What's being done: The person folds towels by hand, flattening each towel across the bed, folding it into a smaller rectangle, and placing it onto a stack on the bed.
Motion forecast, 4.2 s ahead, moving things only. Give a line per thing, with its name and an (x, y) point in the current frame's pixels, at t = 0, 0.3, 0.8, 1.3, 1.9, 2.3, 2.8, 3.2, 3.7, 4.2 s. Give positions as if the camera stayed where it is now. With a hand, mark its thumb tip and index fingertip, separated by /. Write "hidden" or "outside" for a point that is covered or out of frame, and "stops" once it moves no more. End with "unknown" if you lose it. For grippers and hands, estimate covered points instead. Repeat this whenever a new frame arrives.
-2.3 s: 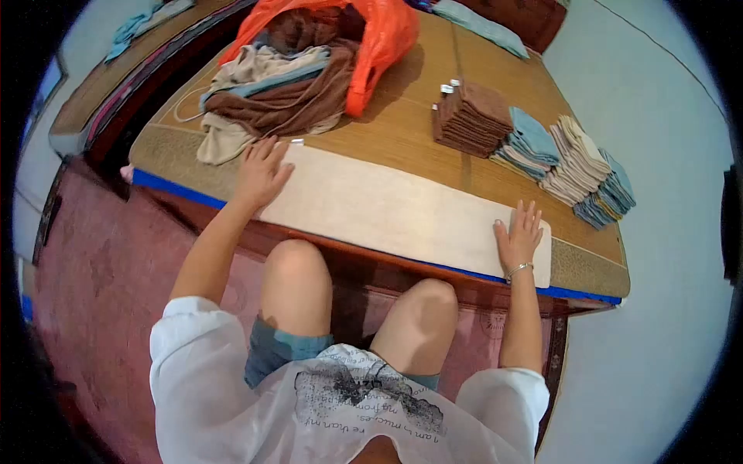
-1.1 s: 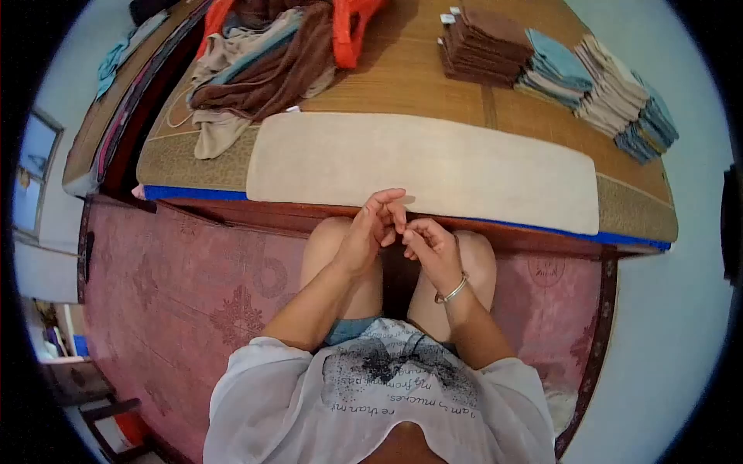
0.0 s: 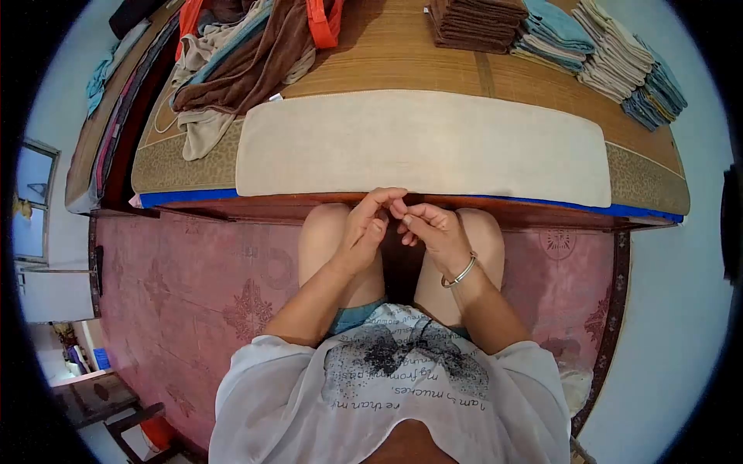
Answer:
cream towel: (425, 143) (425, 143) (425, 143) (425, 143) (425, 143) (425, 143) (425, 143) (422, 121) (462, 130) (507, 142)
left hand: (374, 225)/(401, 191) (403, 222)/(405, 199) (403, 219)/(401, 202) (404, 218)/(395, 202) (399, 216)/(399, 204) (339, 200)/(338, 191) (242, 193)/(242, 191) (248, 174)/(244, 178) (372, 193)/(361, 176) (421, 200)/(401, 155)
right hand: (407, 216)/(397, 213) (405, 218)/(395, 215) (402, 228)/(398, 219) (403, 241)/(403, 234) (419, 220)/(421, 217) (496, 202)/(512, 174) (464, 187)/(477, 152) (389, 144)/(378, 141) (340, 128)/(340, 115) (589, 132)/(577, 130)

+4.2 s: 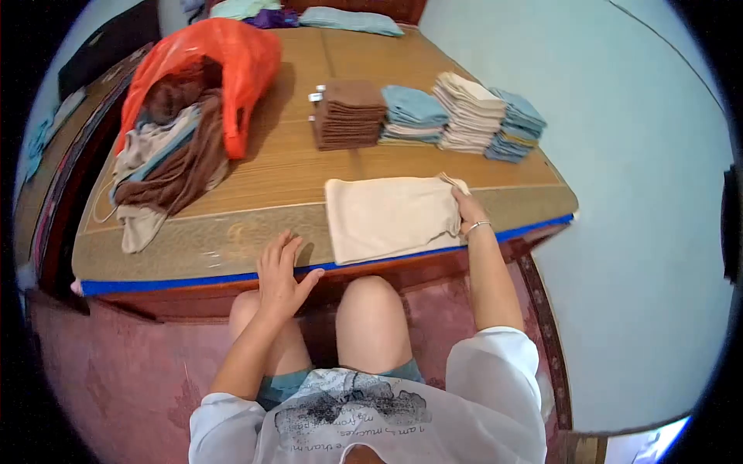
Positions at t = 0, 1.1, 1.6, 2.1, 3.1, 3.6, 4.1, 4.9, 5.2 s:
cream towel: (392, 218) (388, 214) (324, 231) (327, 231) (329, 231) (335, 231) (318, 224) stops
left hand: (319, 272)/(298, 240) (321, 239)/(329, 219) (247, 282)/(243, 265) (250, 206)/(246, 195) (249, 206)/(245, 197) (284, 224)/(282, 203) (289, 231)/(275, 201) (301, 242)/(288, 210) (276, 212)/(263, 189)
right hand: (450, 186)/(441, 189) (461, 202)/(466, 194) (399, 210)/(402, 194) (398, 187)/(399, 172) (401, 242)/(411, 247) (406, 224)/(411, 219) (364, 213)/(376, 186) (365, 232)/(371, 204) (364, 231)/(370, 203)

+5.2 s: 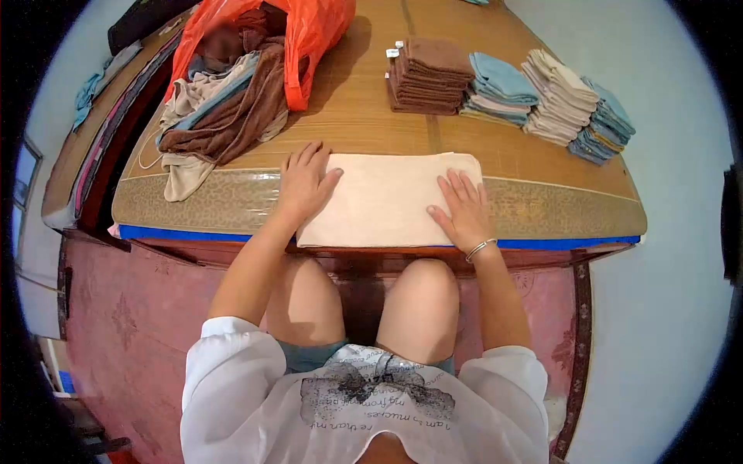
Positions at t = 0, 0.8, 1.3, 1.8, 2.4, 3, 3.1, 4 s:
left hand: (337, 173)/(324, 147) (364, 203)/(356, 170) (354, 201)/(340, 162) (355, 199)/(339, 161) unknown
right hand: (431, 210)/(443, 179) (405, 191)/(414, 163) (371, 236)/(375, 196) (380, 187)/(386, 157) (415, 180)/(435, 149) (428, 225)/(445, 190) (431, 223)/(447, 190) (437, 195)/(459, 170)

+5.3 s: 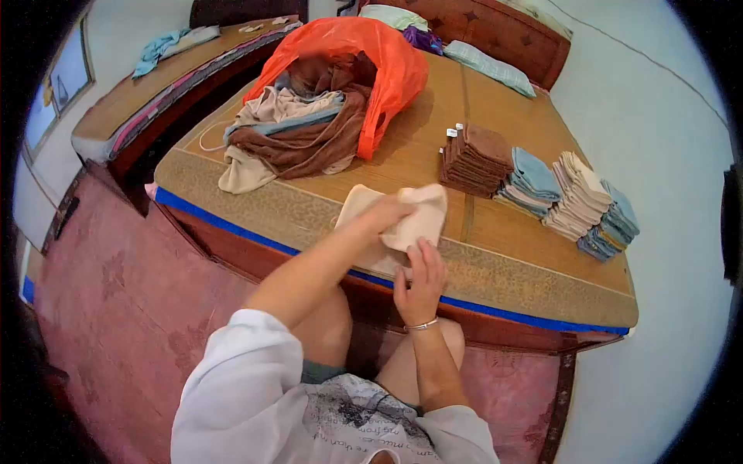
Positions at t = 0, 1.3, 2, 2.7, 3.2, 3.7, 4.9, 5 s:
cream towel: (397, 227) (379, 229) (379, 230) (386, 235) stops
left hand: (417, 207)/(420, 208) (351, 214)/(343, 187) (351, 229)/(340, 198) (385, 229)/(387, 201) (430, 199)/(417, 187) (433, 206)/(419, 197) (421, 206)/(408, 195) (416, 209)/(406, 193)

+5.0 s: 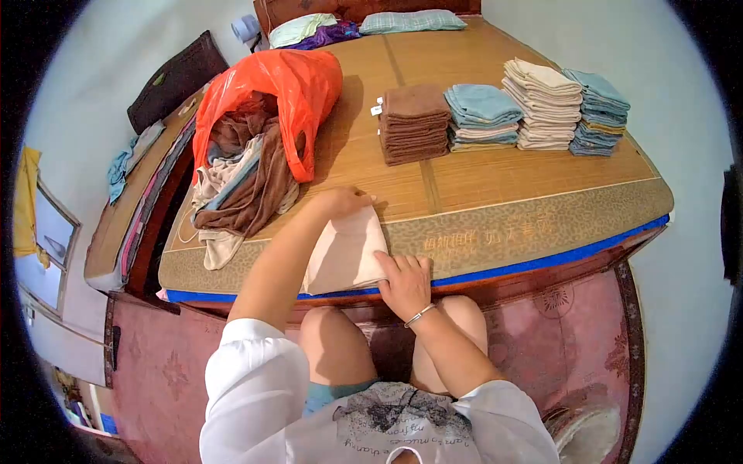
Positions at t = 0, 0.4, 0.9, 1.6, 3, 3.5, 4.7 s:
cream towel: (348, 248) (348, 248) (349, 247) (349, 248) (351, 245) (344, 243) (368, 248)
left hand: (372, 205)/(360, 192) (372, 203)/(365, 187) (372, 200)/(373, 180) (384, 195)/(363, 192) (376, 194)/(368, 196) (377, 237)/(372, 211) (341, 253)/(334, 240)
right hand: (386, 278)/(379, 253) (384, 278)/(379, 253) (384, 279)/(379, 252) (384, 279)/(379, 252) (383, 279)/(375, 261) (383, 278)/(375, 264) (413, 259)/(407, 248)

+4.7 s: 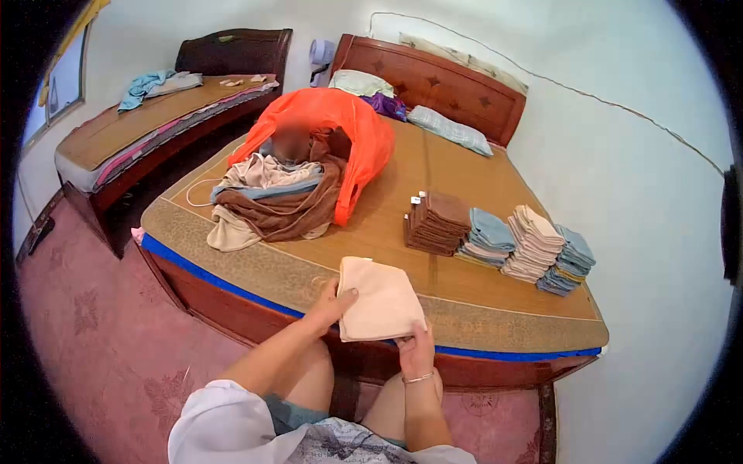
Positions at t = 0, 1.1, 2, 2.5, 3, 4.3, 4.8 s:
cream towel: (380, 300) (508, 265) (488, 221) (485, 217) stops
left hand: (357, 295)/(352, 282) (391, 388)/(397, 387) (378, 405)/(386, 395) (379, 403)/(387, 392) (363, 429)/(375, 424) (384, 395)/(380, 401) (380, 400)/(389, 390)
right hand: (419, 319)/(412, 311) (527, 258)/(524, 250) (508, 227)/(507, 230) (512, 222)/(513, 223) (498, 219)/(508, 222) (482, 222)/(492, 216) (491, 237)/(500, 231)

